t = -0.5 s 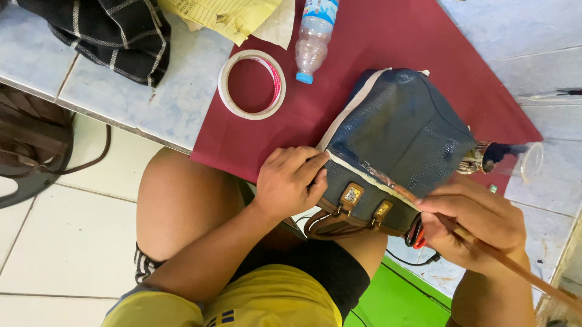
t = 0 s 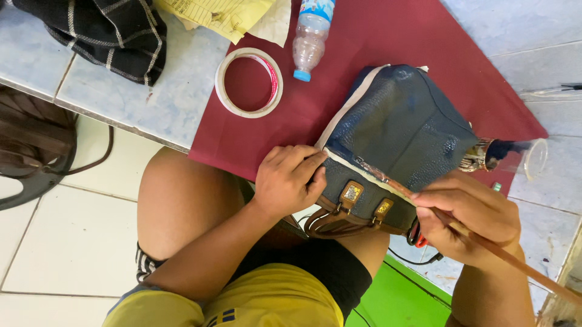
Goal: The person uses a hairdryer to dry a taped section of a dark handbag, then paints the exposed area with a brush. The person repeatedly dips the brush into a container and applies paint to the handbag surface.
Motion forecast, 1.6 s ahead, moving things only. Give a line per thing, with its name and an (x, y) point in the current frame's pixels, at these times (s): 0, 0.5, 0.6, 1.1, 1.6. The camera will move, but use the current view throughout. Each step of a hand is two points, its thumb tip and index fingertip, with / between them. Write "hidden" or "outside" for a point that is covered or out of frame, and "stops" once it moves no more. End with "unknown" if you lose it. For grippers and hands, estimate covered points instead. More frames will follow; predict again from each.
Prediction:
right hand: (421, 208)/(416, 209) (422, 207)/(420, 207) (421, 211)/(417, 208) (424, 220)/(423, 212) (437, 221)/(432, 216)

